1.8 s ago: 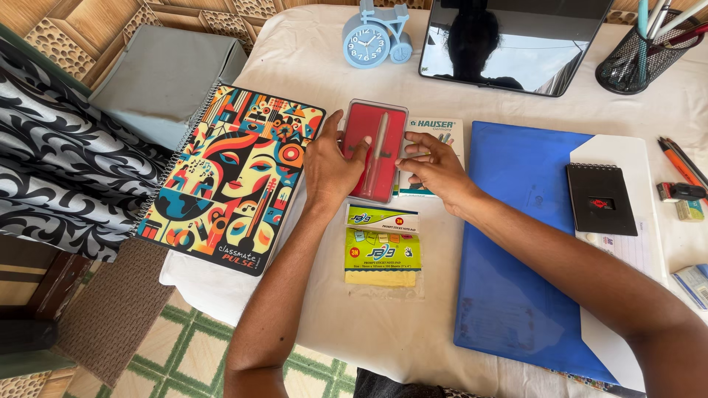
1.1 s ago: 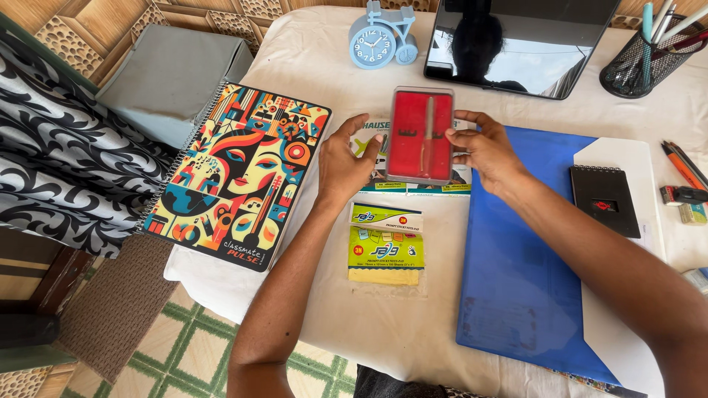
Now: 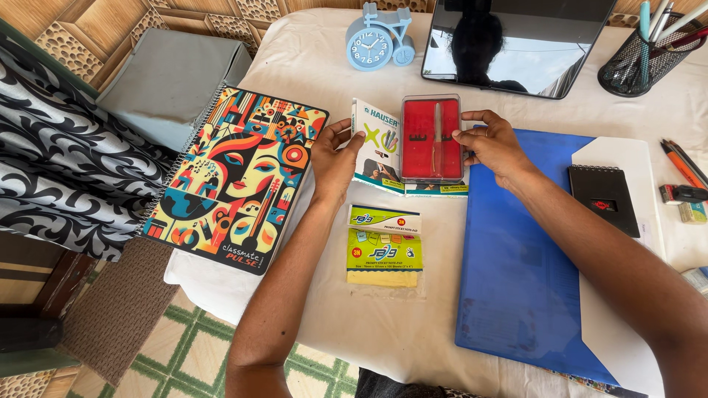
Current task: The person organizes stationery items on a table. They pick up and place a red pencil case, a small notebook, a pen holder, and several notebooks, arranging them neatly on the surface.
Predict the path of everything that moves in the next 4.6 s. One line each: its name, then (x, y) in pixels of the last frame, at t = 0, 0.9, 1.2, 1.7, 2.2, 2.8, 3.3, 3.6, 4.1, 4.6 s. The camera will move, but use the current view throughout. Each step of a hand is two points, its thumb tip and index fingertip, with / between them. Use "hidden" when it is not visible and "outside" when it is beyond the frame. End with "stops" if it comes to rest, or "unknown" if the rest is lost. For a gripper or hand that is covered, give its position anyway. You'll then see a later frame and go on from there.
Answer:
red pen case with clear lid: (431, 138) (392, 115) (376, 115) (380, 118) (331, 84) (306, 45) (303, 53) (303, 56) stops
white Hauser XO pen box: (377, 146) (348, 123) (338, 115) (342, 122) hidden hidden hidden hidden hidden hidden
white Hauser XO pen box: (439, 188) (439, 188) (439, 188) (439, 188) (439, 188) (439, 188) (439, 188) (439, 188) (439, 188) (435, 148)
left hand: (360, 136)/(351, 124) (337, 124)/(326, 105) (339, 123)/(330, 104) (373, 134)/(354, 115) (317, 97)/(280, 78) (277, 40)/(277, 45) (290, 52)/(280, 55) (287, 51)/(277, 53) (339, 69)/(329, 47) (424, 204)/(413, 149)
right hand: (454, 133)/(462, 119) (418, 115)/(423, 96) (401, 111)/(407, 99) (399, 104)/(407, 101) (358, 92)/(360, 72) (318, 63)/(318, 45) (313, 69)/(310, 55) (316, 74)/(311, 56) (385, 96)/(390, 72) (456, 188)/(447, 119)

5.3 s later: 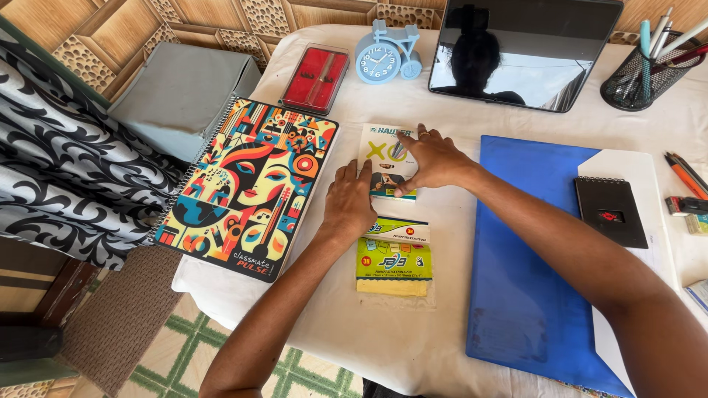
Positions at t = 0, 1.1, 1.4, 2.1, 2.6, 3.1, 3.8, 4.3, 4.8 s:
black mesh pen holder with pens: (644, 74) (644, 74) (644, 74) (644, 74) (644, 74) (630, 69) (661, 76) (622, 89) (531, 101)
left hand: (368, 205)/(365, 161) (367, 205)/(363, 160) (404, 277)/(402, 222) (386, 283)/(390, 236) (565, 145)/(577, 100) (620, 92)/(612, 39) (647, 102)/(635, 44) (610, 123)/(597, 57) (510, 131)/(504, 74)
right hand: (400, 201)/(403, 132) (396, 197)/(401, 129) (432, 251)/(415, 210) (416, 279)/(394, 238) (594, 120)/(625, 92) (628, 78)/(701, 45) (660, 80)/(707, 48) (619, 97)/(660, 66) (529, 110)/(556, 80)

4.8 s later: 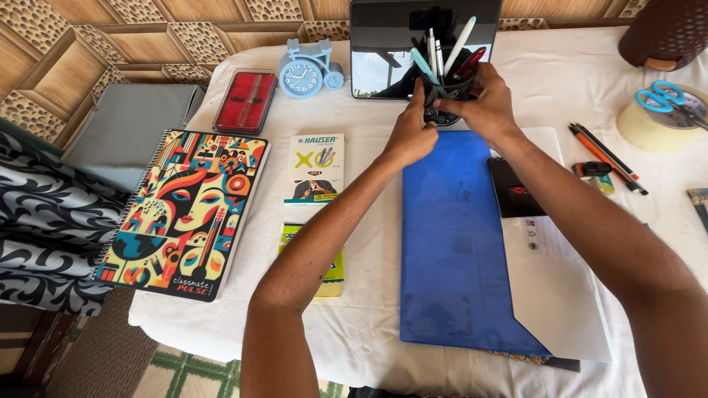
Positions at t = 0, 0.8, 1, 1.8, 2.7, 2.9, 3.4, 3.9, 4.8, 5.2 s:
green and yellow sticky note pack: (314, 261) (314, 261) (314, 261) (314, 261) (313, 269) (306, 267) (298, 265) (302, 262) (285, 246) (285, 246)
black mesh pen holder with pens: (446, 95) (384, 154) (383, 154) (380, 149) stops
left hand: (429, 126)/(414, 75) (375, 198)/(356, 146) (376, 202)/(357, 151) (313, 211)/(316, 171) (317, 322)/(317, 244) (308, 316)/(305, 246) (296, 310)/(295, 243) (294, 317)/(297, 241) (441, 248)/(411, 189) (433, 231)/(415, 182)
right hand: (438, 105)/(458, 74) (380, 173)/(396, 137) (383, 177)/(403, 131) (351, 218)/(338, 192) (354, 281)/(321, 246) (345, 281)/(315, 248) (327, 280)/(304, 245) (332, 273)/(306, 237) (548, 189)/(563, 158) (550, 197)/(556, 173)

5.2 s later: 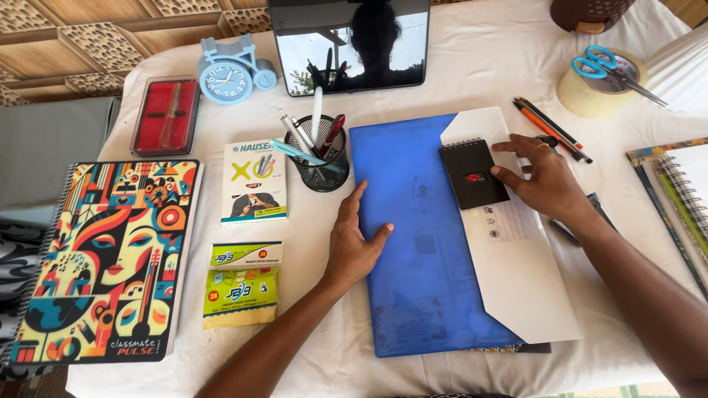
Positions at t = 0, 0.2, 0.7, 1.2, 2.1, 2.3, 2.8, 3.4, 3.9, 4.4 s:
roll of clear tape: (600, 84) (600, 84) (600, 84) (600, 84) (625, 68) (621, 63) outside outside outside outside
blue-handled scissors: (613, 73) (613, 73) (613, 73) (613, 73) (625, 58) (617, 53) outside outside outside outside
left hand: (390, 226)/(363, 180) (386, 229)/(357, 181) (381, 237)/(352, 188) (379, 229)/(352, 188) (601, 79)/(578, 83) (593, 67)/(572, 76) outside/(513, 3) outside/(485, 6) (533, 11)/(507, 2) (522, 107)/(530, 105)
right hand: (493, 170)/(495, 145) (489, 173)/(490, 144) (483, 181)/(487, 147) (537, 141)/(556, 102) (648, 62)/(648, 55) (651, 56)/(643, 53) outside outside outside (570, 130)/(571, 114)

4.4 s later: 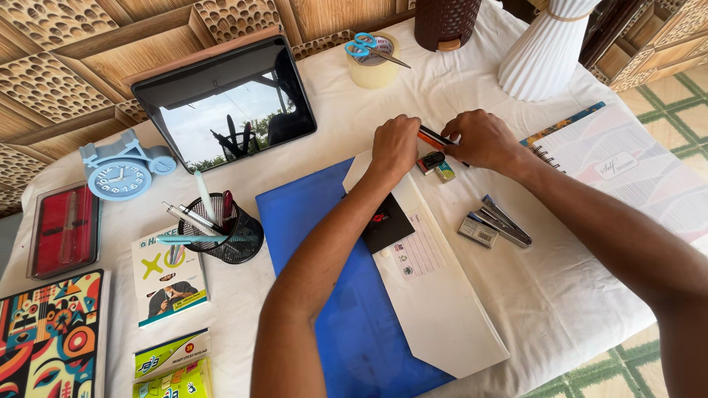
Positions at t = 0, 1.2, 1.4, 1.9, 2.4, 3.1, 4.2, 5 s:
bunch of orange and black pencils: (436, 139) (436, 101) (436, 107) (436, 107) (436, 107) (436, 107) (436, 107) (428, 104)
black sharpener and green eraser: (436, 166) (436, 166) (431, 169) (419, 148) (407, 111) stops
small metal stapler: (503, 221) (503, 221) (503, 221) (503, 221) (503, 221) (503, 221) (434, 175) (447, 153)
small box of staples: (478, 231) (478, 231) (478, 231) (478, 231) (478, 231) (478, 231) (421, 178) hidden
left hand: (405, 140)/(411, 137) (422, 111)/(428, 101) (415, 164)/(420, 145) (401, 158)/(399, 148) (394, 122)/(393, 113) (452, 201)/(451, 181) (410, 180)/(404, 165) (417, 145)/(417, 128)
right hand: (447, 152)/(445, 137) (438, 118)/(446, 101) (435, 180)/(434, 144) (422, 167)/(415, 146) (413, 129)/(405, 106) (472, 246)/(461, 190) (422, 194)/(426, 167) (433, 122)/(439, 96)

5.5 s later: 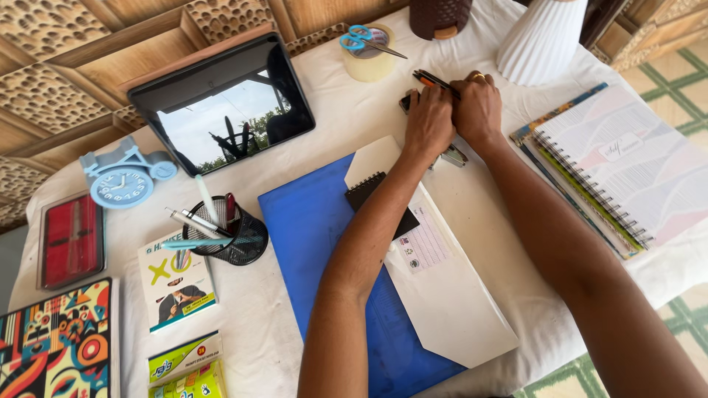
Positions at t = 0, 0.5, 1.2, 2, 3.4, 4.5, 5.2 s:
bunch of orange and black pencils: (440, 85) (465, 89) (468, 106) (440, 110) stops
black sharpener and green eraser: (406, 103) (406, 103) (418, 103) (430, 102) (430, 112) stops
left hand: (444, 115)/(444, 94) (462, 123)/(467, 109) (430, 94)/(428, 82) (422, 97)/(419, 106) (418, 169)/(414, 135) (416, 108)/(423, 99) (412, 167)/(411, 139)
right hand: (455, 96)/(451, 84) (480, 109)/(473, 97) (468, 114)/(466, 96) (441, 112)/(430, 99) (447, 172)/(442, 136) (438, 101)/(437, 98) (435, 176)/(427, 140)

